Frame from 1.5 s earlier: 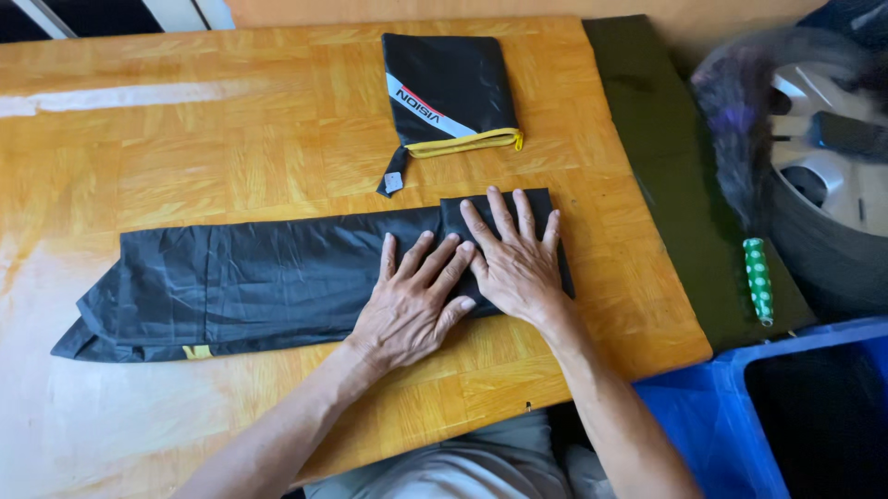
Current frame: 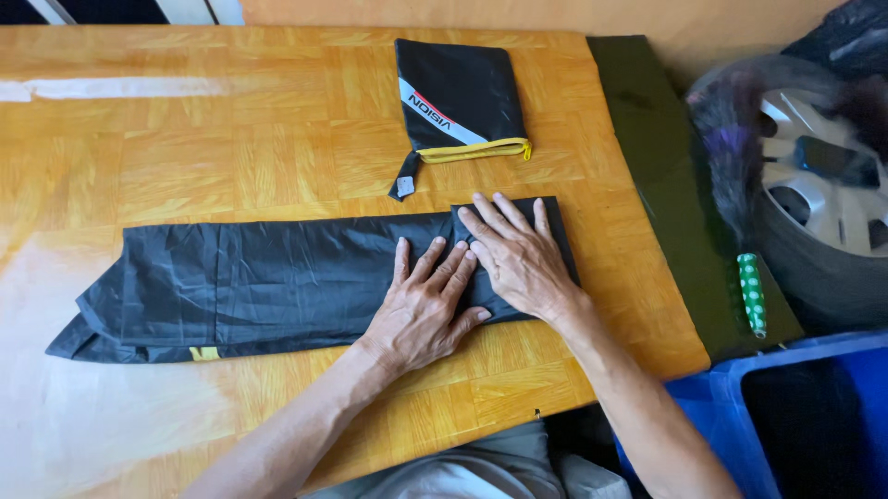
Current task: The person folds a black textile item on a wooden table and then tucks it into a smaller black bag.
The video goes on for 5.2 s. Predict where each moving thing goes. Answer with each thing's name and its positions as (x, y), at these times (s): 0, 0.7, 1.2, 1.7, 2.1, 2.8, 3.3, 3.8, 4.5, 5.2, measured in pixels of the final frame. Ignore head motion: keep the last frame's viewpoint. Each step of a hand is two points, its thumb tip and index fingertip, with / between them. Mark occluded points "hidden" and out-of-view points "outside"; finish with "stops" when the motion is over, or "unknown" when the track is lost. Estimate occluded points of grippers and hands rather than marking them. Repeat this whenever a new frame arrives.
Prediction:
black folded textile with yellow mark: (333, 283) (354, 283) (348, 281) (351, 283) (347, 284) (347, 284) (360, 286) (355, 288) (346, 283) (337, 290)
left hand: (489, 317)/(473, 255) (408, 272)/(387, 212) (402, 334)/(447, 292) (420, 342)/(469, 323) (422, 343)/(468, 323) (491, 372)/(489, 321) (487, 377)/(489, 337) (380, 314)/(334, 243) (483, 277)/(476, 249) (480, 277)/(470, 248)
right hand: (477, 248)/(458, 210) (455, 253)/(456, 207) (465, 245)/(458, 204) (461, 252)/(456, 207) (456, 269)/(454, 216) (470, 234)/(454, 203) (461, 260)/(459, 209) (459, 258)/(456, 210) (512, 217)/(543, 160) (532, 188)/(537, 198)

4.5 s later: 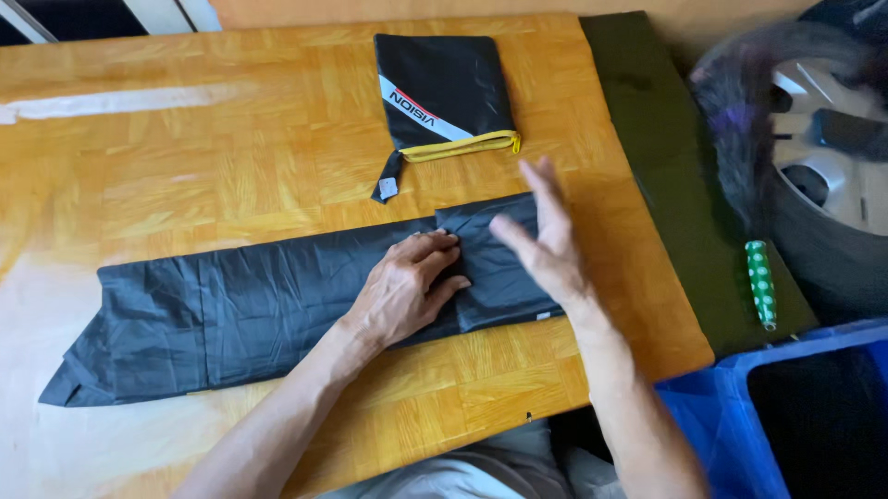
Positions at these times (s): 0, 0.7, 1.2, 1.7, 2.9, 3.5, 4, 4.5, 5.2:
left hand: (467, 283)/(460, 255) (464, 283)/(453, 254) (463, 282)/(453, 254) (464, 280)/(456, 252) (462, 284)/(454, 227) (464, 306)/(448, 230) (456, 308)/(445, 233) (456, 309)/(447, 234) (242, 426)/(208, 405)
right hand: (494, 221)/(525, 159) (520, 186)/(527, 196) (512, 216)/(538, 178) (574, 307)/(595, 257) (460, 252)/(473, 207) (457, 262)/(479, 207) (440, 264)/(438, 207) (444, 279)/(444, 223) (441, 285)/(439, 225)

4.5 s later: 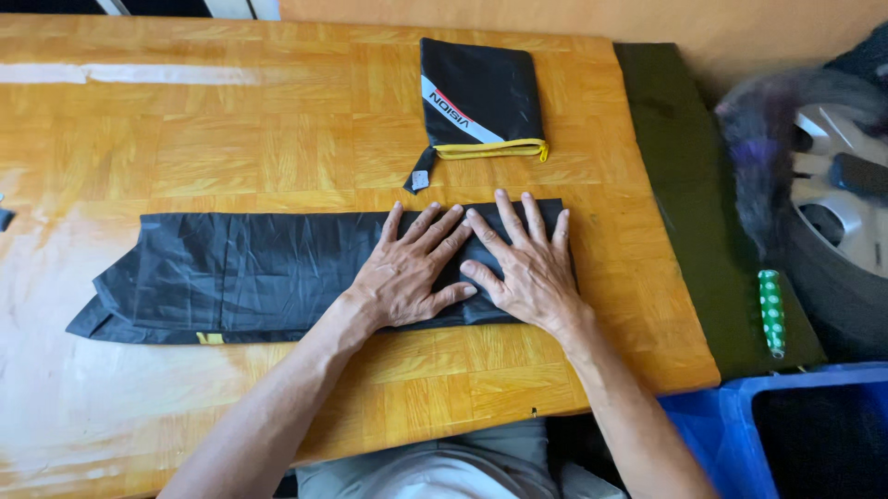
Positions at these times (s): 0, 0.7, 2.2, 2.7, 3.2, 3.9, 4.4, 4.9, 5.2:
black folded textile with yellow mark: (340, 272) (360, 271) (445, 265) (443, 264) (445, 259) (419, 256) (427, 261) (362, 258) (404, 263)
left hand: (473, 295)/(472, 224) (263, 375)/(230, 357) (327, 327)/(376, 254) (420, 347)/(397, 222) (386, 334)/(362, 228) (332, 297)/(278, 239) (321, 299)/(282, 254) (314, 297)/(287, 281) (299, 321)/(302, 310)
right hand: (464, 265)/(469, 214) (460, 272)/(465, 214) (499, 284)/(470, 217) (481, 289)/(475, 213) (495, 297)/(473, 211) (457, 299)/(473, 216) stops

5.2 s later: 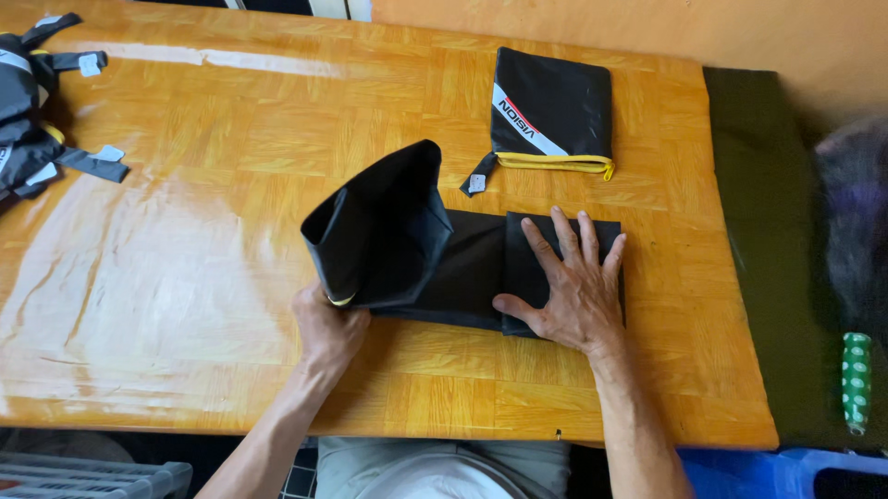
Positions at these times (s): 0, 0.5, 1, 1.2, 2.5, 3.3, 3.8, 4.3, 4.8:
black folded textile with yellow mark: (451, 261) (489, 269) stops
left hand: (345, 301)/(349, 290) (371, 291)/(394, 243) (425, 253)/(408, 225) (444, 277)/(445, 220) (500, 313)/(512, 260) (507, 318)/(502, 226) (520, 303)/(522, 240) stops
right hand: (492, 306)/(525, 225) (519, 318)/(524, 224) (495, 311)/(526, 226) (503, 315)/(524, 224) (544, 318)/(559, 231) (524, 337)/(515, 249) (521, 330)/(518, 249) (572, 232)/(595, 203) (569, 232)/(595, 203)

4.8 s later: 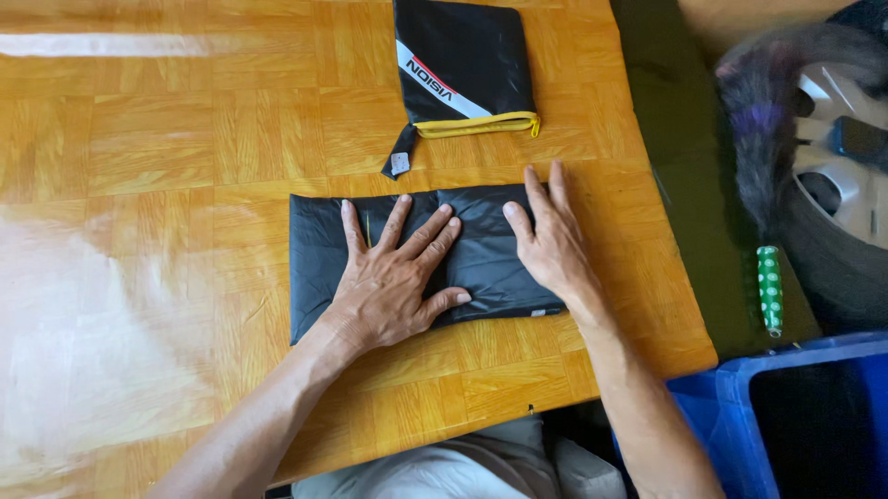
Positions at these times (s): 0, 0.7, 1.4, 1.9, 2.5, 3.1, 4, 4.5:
black folded textile with yellow mark: (430, 261) (435, 258) (367, 261) (342, 261) (427, 247) (429, 255) (436, 258) (429, 272)
left hand: (471, 296)/(458, 221) (440, 282)/(444, 223) (317, 237)/(263, 204) (323, 240)/(298, 211) (402, 281)/(343, 199) (404, 274)/(348, 224) (394, 279)/(354, 232) (395, 256)/(333, 206)
right hand: (506, 205)/(526, 168) (455, 282)/(493, 251) (389, 312)/(410, 248) (353, 352)/(370, 246) (435, 250)/(459, 222) (479, 264)/(520, 226) (306, 290)/(331, 260) (289, 208)/(329, 190)

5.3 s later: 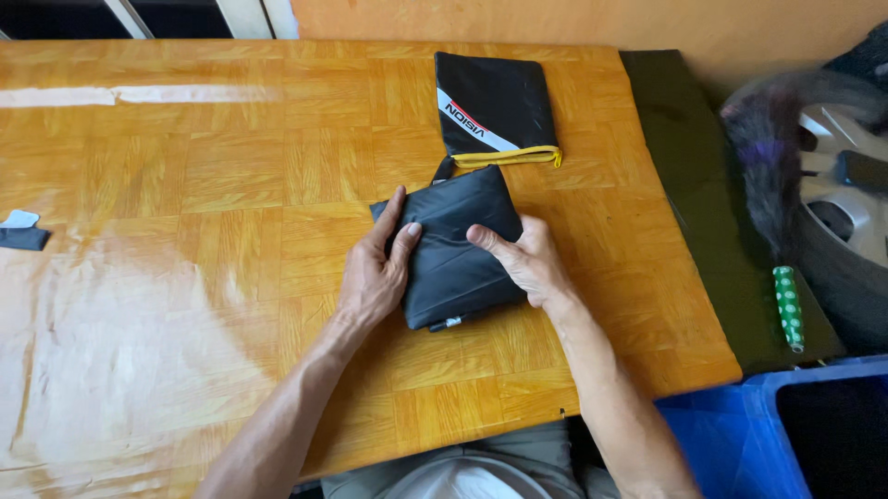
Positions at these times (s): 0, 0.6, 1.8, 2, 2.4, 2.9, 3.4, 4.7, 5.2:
black folded textile with yellow mark: (455, 249) (427, 203) (434, 213) (443, 229) (433, 271) (475, 297) (462, 287) (519, 242) (519, 250)
black VISION pouch with yellow zipper: (495, 108) (495, 108) (495, 108) (495, 108) (495, 108) (495, 108) (495, 108) (463, 134) (448, 152)
left hand: (417, 225)/(405, 183) (371, 212)/(340, 180) (467, 289)/(454, 242) (494, 297)/(494, 267) (425, 243)/(373, 172) (493, 273)/(483, 215) (514, 324)/(466, 222) (447, 185)/(448, 181) (434, 199)/(435, 197)
right hand: (461, 220)/(476, 213) (422, 255)/(421, 257) (438, 275)/(443, 269) (495, 217)/(478, 239) (485, 229)/(470, 226) (479, 208)/(495, 229) (473, 203)/(488, 225) (535, 195)/(541, 170) (535, 207)/(531, 182)

